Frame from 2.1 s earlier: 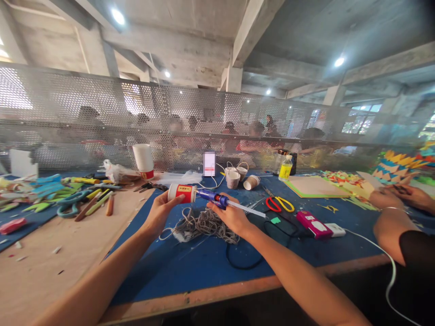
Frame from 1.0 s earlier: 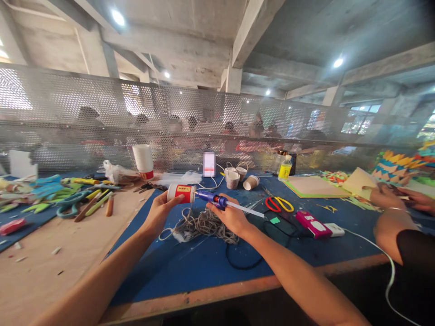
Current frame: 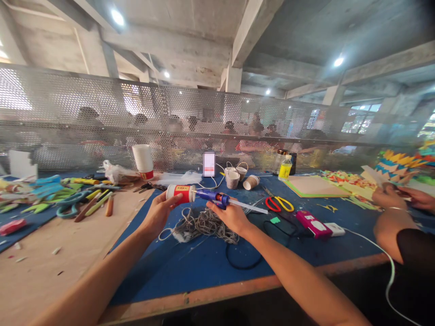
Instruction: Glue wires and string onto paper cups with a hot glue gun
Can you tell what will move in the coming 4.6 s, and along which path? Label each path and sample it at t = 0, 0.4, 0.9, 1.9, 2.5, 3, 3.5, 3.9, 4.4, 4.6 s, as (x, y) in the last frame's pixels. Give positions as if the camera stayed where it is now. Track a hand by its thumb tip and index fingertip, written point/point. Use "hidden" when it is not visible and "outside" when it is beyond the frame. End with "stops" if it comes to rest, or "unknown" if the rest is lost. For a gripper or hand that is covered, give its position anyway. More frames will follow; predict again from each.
red and white paper cup: (181, 193) (182, 193) (182, 193) (183, 193) (189, 197) (195, 203) (197, 205) (198, 205) (199, 210) (198, 211)
blue hot glue gun: (215, 197) (215, 197) (215, 196) (217, 195) (222, 190) (223, 190) (225, 188) stops
left hand: (184, 194)/(185, 190) (185, 196)/(186, 193) (185, 196)/(187, 192) (187, 197)/(188, 192) (189, 200)/(192, 195) (193, 205)/(199, 197) (194, 207)/(201, 200) (195, 209)/(202, 200) (199, 212)/(205, 207) (200, 211)/(206, 207)
right hand: (209, 204)/(212, 204) (209, 204)/(214, 205) (210, 203)/(215, 205) (211, 201)/(216, 203) (215, 196)/(217, 201) (211, 199)/(212, 197) (214, 196)/(215, 198) stops

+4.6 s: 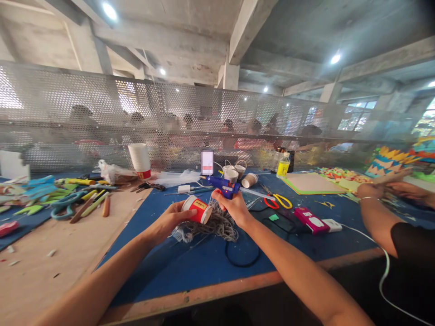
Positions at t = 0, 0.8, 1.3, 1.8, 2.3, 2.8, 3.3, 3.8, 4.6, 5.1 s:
red and white paper cup: (197, 210) (196, 209) (195, 207) (194, 206) (193, 206) (194, 206) (194, 206) (194, 202) stops
left hand: (199, 210)/(205, 205) (196, 210)/(203, 204) (195, 208)/(201, 201) (194, 206)/(200, 200) (192, 204)/(198, 200) (192, 206)/(199, 200) (192, 206)/(199, 200) (191, 203)/(197, 197) (192, 203)/(197, 198) (193, 204)/(199, 195)

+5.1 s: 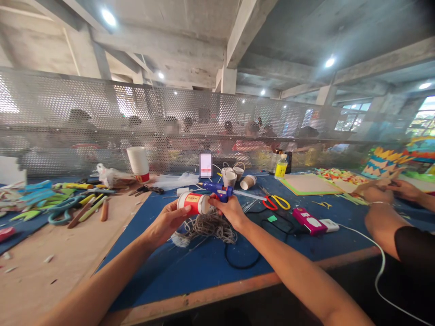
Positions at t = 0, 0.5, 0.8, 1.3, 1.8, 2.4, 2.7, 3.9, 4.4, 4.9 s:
red and white paper cup: (194, 204) (193, 207) (189, 204) (181, 201) (178, 199) stops
blue hot glue gun: (220, 191) (219, 194) (220, 192) (220, 190) (215, 196) (212, 202) stops
left hand: (192, 207)/(198, 198) (194, 207)/(198, 204) (190, 204)/(193, 201) (183, 199)/(185, 196) (182, 198)/(183, 194) (180, 197)/(180, 195) (180, 197)/(181, 194) (182, 198)/(182, 195) stops
right hand: (209, 199)/(211, 198) (209, 201)/(209, 200) (212, 197)/(213, 201) (212, 197)/(211, 201) (206, 204)/(207, 207) (204, 208)/(210, 210) (205, 208)/(210, 209) stops

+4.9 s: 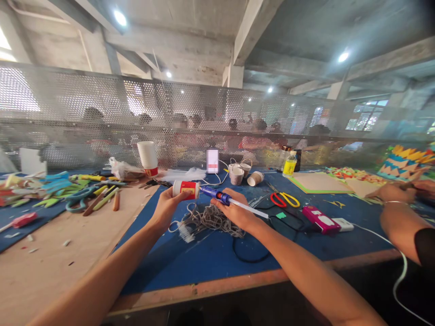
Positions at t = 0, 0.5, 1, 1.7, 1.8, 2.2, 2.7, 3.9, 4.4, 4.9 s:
red and white paper cup: (186, 190) (187, 190) (187, 190) (187, 190) (188, 190) (187, 189) (187, 189) (201, 200) (202, 202) (203, 205)
blue hot glue gun: (217, 195) (218, 194) (219, 194) (219, 193) (219, 193) (219, 193) (219, 192) (228, 185) stops
left hand: (192, 191)/(192, 187) (192, 191)/(193, 188) (192, 191)/(192, 189) (193, 191)/(193, 189) (192, 191)/(192, 189) (192, 191)/(193, 189) (193, 192)/(193, 190) (201, 200)/(206, 194) (205, 204)/(208, 201) (207, 206)/(211, 203)
right hand: (212, 201)/(221, 203) (213, 200)/(221, 201) (213, 200)/(221, 201) (214, 199)/(221, 200) (214, 198)/(221, 200) (214, 198)/(222, 200) (215, 198)/(222, 200) (215, 195)/(216, 195) (219, 192)/(219, 193) (219, 193)/(218, 194)

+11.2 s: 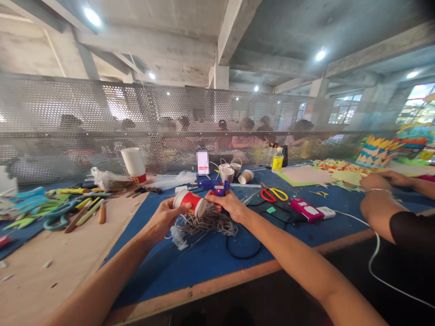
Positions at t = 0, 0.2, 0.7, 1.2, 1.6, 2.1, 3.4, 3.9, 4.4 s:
red and white paper cup: (190, 203) (191, 203) (191, 206) (191, 206) (191, 204) (191, 203) (182, 196) (174, 190) (174, 190)
blue hot glue gun: (217, 187) (217, 187) (216, 189) (216, 188) (215, 187) (217, 187) (215, 187) (212, 194) (211, 194)
left hand: (193, 206)/(195, 199) (193, 206)/(196, 198) (194, 205)/(197, 201) (195, 208)/(197, 200) (194, 208)/(196, 199) (194, 206)/(195, 198) (187, 199)/(187, 194) (182, 195)/(179, 190) (182, 194)/(180, 190)

